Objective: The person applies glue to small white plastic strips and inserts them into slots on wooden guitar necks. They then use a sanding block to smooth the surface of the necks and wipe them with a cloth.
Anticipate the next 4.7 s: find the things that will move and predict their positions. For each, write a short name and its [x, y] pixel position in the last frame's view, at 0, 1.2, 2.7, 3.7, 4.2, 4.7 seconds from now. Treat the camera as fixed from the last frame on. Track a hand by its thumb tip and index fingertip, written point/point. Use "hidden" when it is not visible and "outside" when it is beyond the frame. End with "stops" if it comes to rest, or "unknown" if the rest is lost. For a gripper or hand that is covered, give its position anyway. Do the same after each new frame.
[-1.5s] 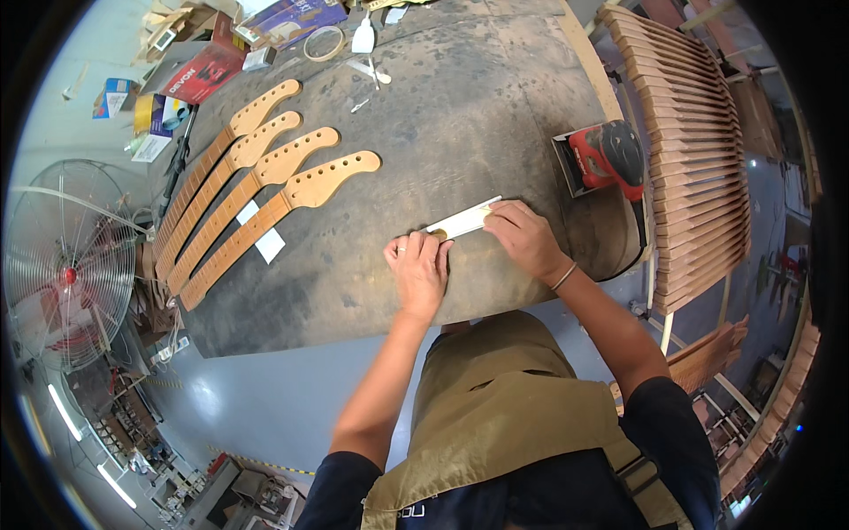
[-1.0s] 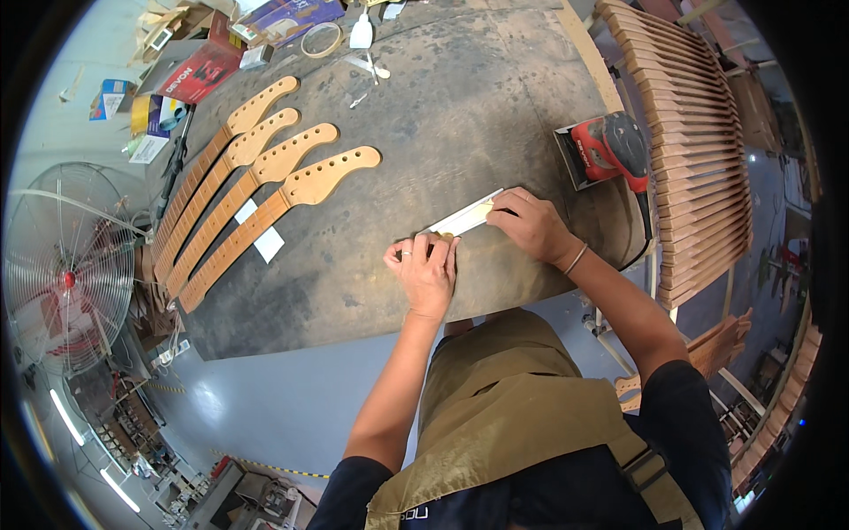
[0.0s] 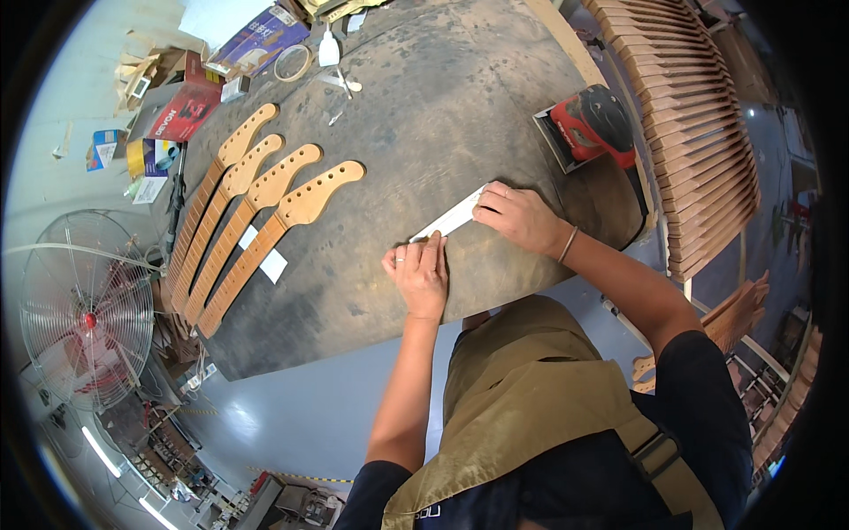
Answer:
left hand: [442, 241]/[438, 234] [430, 236]/[427, 236] [431, 241]/[431, 234] [430, 243]/[429, 225] [438, 251]/[424, 226] [436, 251]/[421, 218]
right hand: [489, 221]/[485, 215] [471, 226]/[470, 220] [465, 234]/[465, 222] [470, 235]/[467, 212] [467, 236]/[466, 210] [462, 243]/[456, 210]

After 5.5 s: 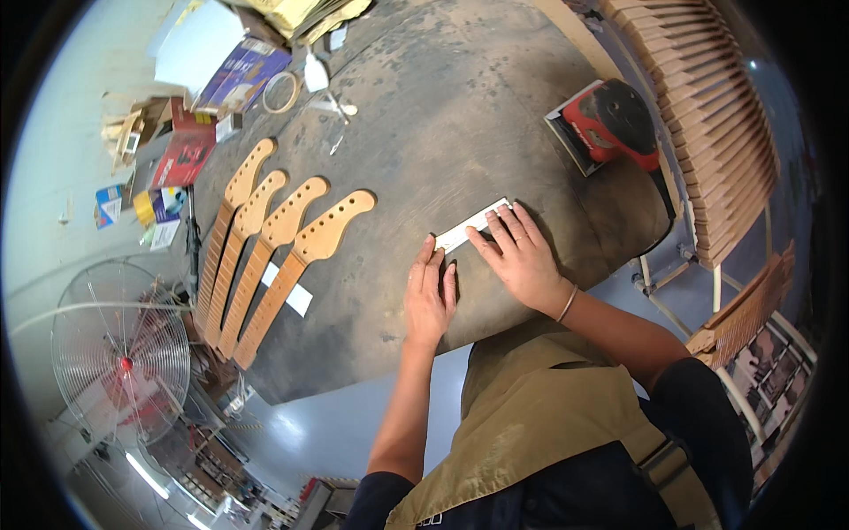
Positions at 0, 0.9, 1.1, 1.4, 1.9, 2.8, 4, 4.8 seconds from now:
white sandpaper strip: [468, 229] [464, 228] [461, 227] [459, 225] [452, 227] [454, 219] [473, 223] [461, 202]
left hand: [450, 269]/[440, 251] [445, 273]/[433, 248] [442, 270]/[430, 245] [443, 270]/[421, 238] [439, 268]/[397, 233] [438, 237]/[436, 228] [490, 261]/[429, 208] [443, 225]/[434, 215]
right hand: [493, 254]/[476, 227] [493, 250]/[471, 220] [491, 248]/[467, 215] [470, 249]/[458, 208] [455, 253]/[453, 197] [442, 251]/[445, 188] [443, 220]/[438, 175] [416, 180]/[406, 135]

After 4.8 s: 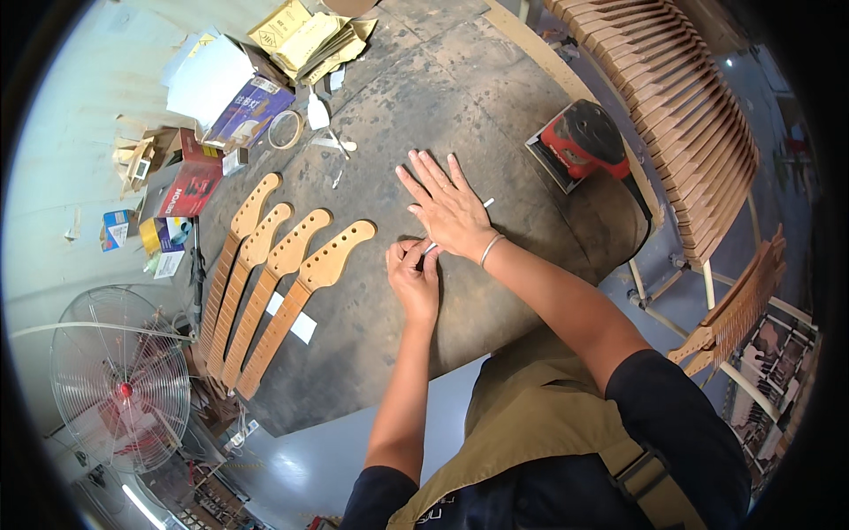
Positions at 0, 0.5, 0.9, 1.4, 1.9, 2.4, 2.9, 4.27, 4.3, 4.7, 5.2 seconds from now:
white sandpaper strip: [455, 227] [487, 262] [489, 262] [477, 244] [462, 231] [462, 233] [474, 245] [456, 228] [455, 228] [449, 231] [391, 242]
left hand: [439, 250]/[430, 241] [459, 282]/[462, 273] [533, 328]/[467, 276] [510, 277]/[440, 241] [480, 257]/[421, 219] [445, 249]/[443, 247] [481, 287]/[450, 261] [441, 241]/[437, 240] [441, 240]/[437, 240] [437, 239]/[434, 242] [382, 248]/[372, 248]
right hand: [412, 209]/[402, 167] [466, 268]/[453, 230] [468, 272]/[454, 237] [439, 237]/[421, 201] [417, 214]/[401, 176] [416, 204]/[401, 169] [456, 231]/[436, 202] [417, 204]/[401, 167] [416, 203]/[401, 166] [461, 238]/[444, 221] [412, 241]/[398, 235]

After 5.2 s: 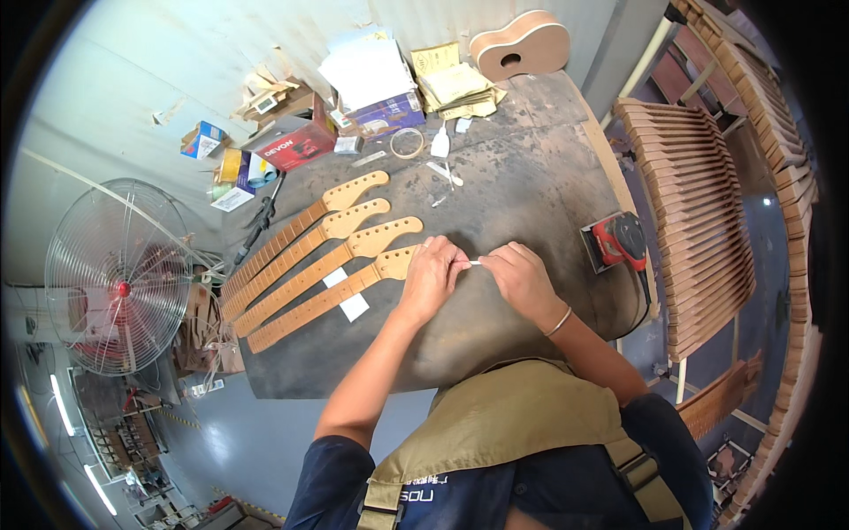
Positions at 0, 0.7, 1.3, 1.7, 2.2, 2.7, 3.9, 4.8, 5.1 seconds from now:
white sandpaper strip: [475, 262] [443, 242] [455, 273] [455, 273] [459, 268] [441, 262] stops
small white glue bottle: [440, 143] [440, 143] [440, 143] [440, 143] [440, 143] [442, 144] [447, 224] [452, 233] [453, 239]
left hand: [464, 264]/[458, 262] [443, 243]/[440, 235] [450, 262]/[451, 254] [452, 261]/[454, 254] [455, 257]/[456, 250] [435, 248]/[436, 243] stops
right hand: [491, 267]/[484, 259] [457, 262]/[459, 253] [456, 249]/[450, 250] [455, 243]/[451, 242] [456, 229]/[452, 237] [436, 152]/[454, 148] [459, 238]/[456, 223] [470, 251]/[456, 231] [472, 257]/[459, 238]

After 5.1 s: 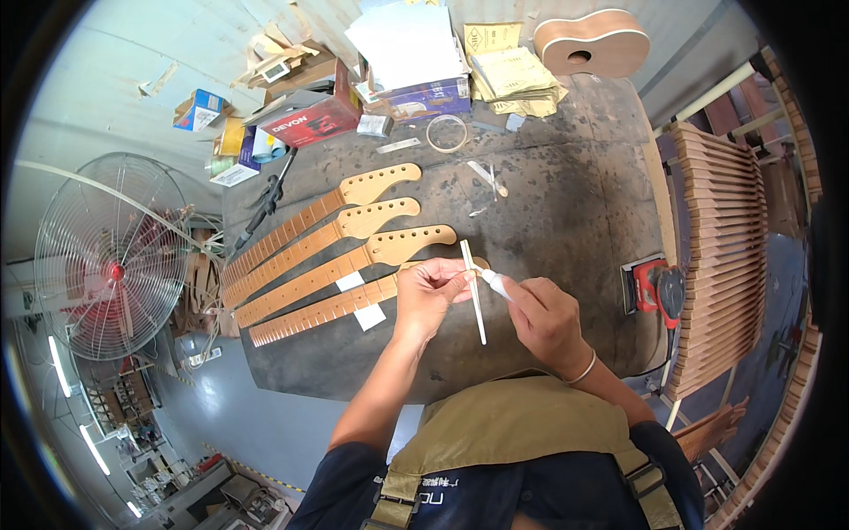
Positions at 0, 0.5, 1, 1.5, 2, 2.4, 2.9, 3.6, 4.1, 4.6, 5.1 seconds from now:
white sandpaper strip: [474, 291] [471, 288] [466, 285] [461, 283] [450, 274] [458, 273] [459, 264] [468, 307] [475, 355] [489, 394] [496, 397]
small white glue bottle: [500, 284] [500, 297] [501, 315] [503, 332] [534, 311] [506, 158] [503, 141] stops
left hand: [469, 273]/[471, 264] [464, 270]/[464, 262] [457, 265]/[457, 258] [449, 264]/[448, 257] [434, 255]/[436, 250] [445, 255]/[444, 250] [446, 250]/[447, 242] [469, 293]/[459, 289] [463, 347]/[459, 347] [473, 394]/[464, 400] [480, 397]/[471, 402]
right hand: [515, 299]/[506, 281] [517, 314]/[507, 295] [517, 332]/[508, 312] [522, 347]/[513, 330] [542, 320]/[544, 310] [506, 164]/[510, 147] [458, 274]/[458, 259] [476, 322]/[471, 317] [500, 364]/[489, 358] [522, 407]/[515, 397] [527, 404]/[517, 394]

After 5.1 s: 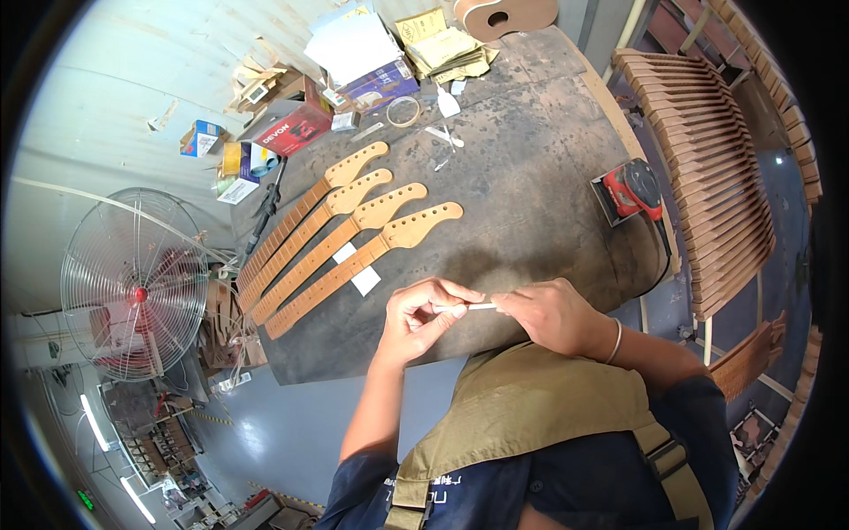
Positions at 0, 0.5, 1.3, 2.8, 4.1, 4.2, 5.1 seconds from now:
white sandpaper strip: [479, 306] [486, 309] [487, 308] [490, 322] [492, 299] [494, 298] [505, 297]
left hand: [462, 308]/[453, 314] [474, 317]/[470, 319] [466, 317]/[464, 313] [481, 332]/[485, 318] [479, 310]/[484, 295] [481, 309]/[486, 294] [482, 319]/[480, 288]
right hand: [515, 311]/[501, 301] [526, 315]/[514, 296] [527, 315]/[515, 292] [524, 330]/[499, 305] [519, 307]/[503, 283] [521, 306]/[505, 282] [535, 298]/[518, 279]

